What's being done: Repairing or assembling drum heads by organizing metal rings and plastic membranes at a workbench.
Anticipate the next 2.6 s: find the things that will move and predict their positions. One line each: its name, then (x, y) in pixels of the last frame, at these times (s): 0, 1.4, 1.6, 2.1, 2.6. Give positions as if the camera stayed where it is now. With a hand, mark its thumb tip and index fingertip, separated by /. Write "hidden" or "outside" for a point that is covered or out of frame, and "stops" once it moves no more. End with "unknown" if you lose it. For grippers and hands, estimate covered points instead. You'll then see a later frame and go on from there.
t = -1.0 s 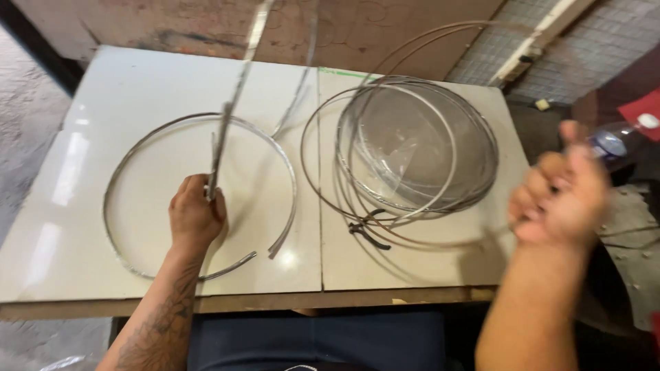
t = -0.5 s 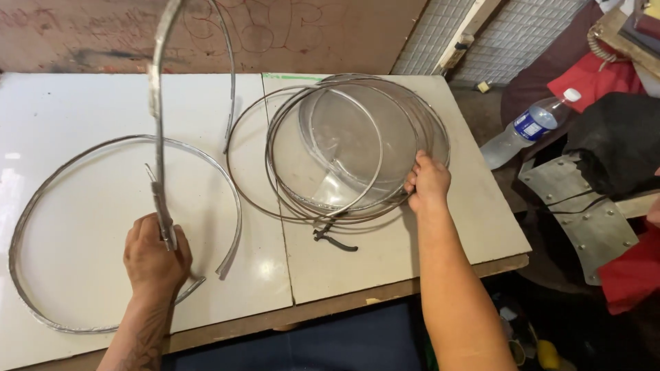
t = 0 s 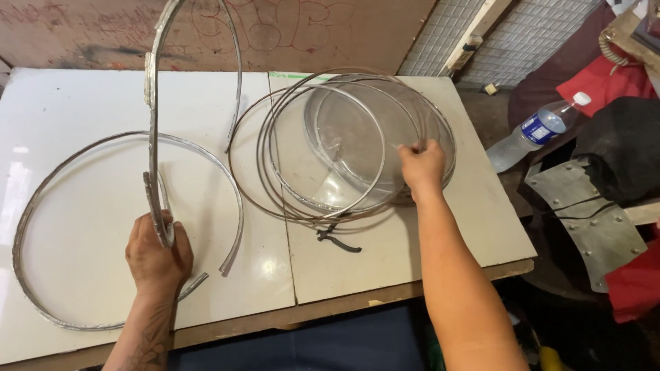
open silver metal hoop with doubled end: (186, 108) (279, 152) (298, 171) (250, 176) (250, 176)
silver metal ring with small gap: (128, 229) (128, 229) (128, 229) (128, 229) (108, 284)
bunch of rusty brown wire rings: (344, 147) (322, 176) (330, 186) (335, 203) (342, 201)
left hand: (176, 227)/(170, 224) (218, 248)/(224, 242) (233, 249)/(240, 244) (82, 293)/(66, 283) (31, 369)/outside
right hand: (401, 147)/(412, 149) (403, 123)/(390, 136) (392, 156)/(404, 152) (403, 188)/(409, 188) (407, 189)/(411, 191)

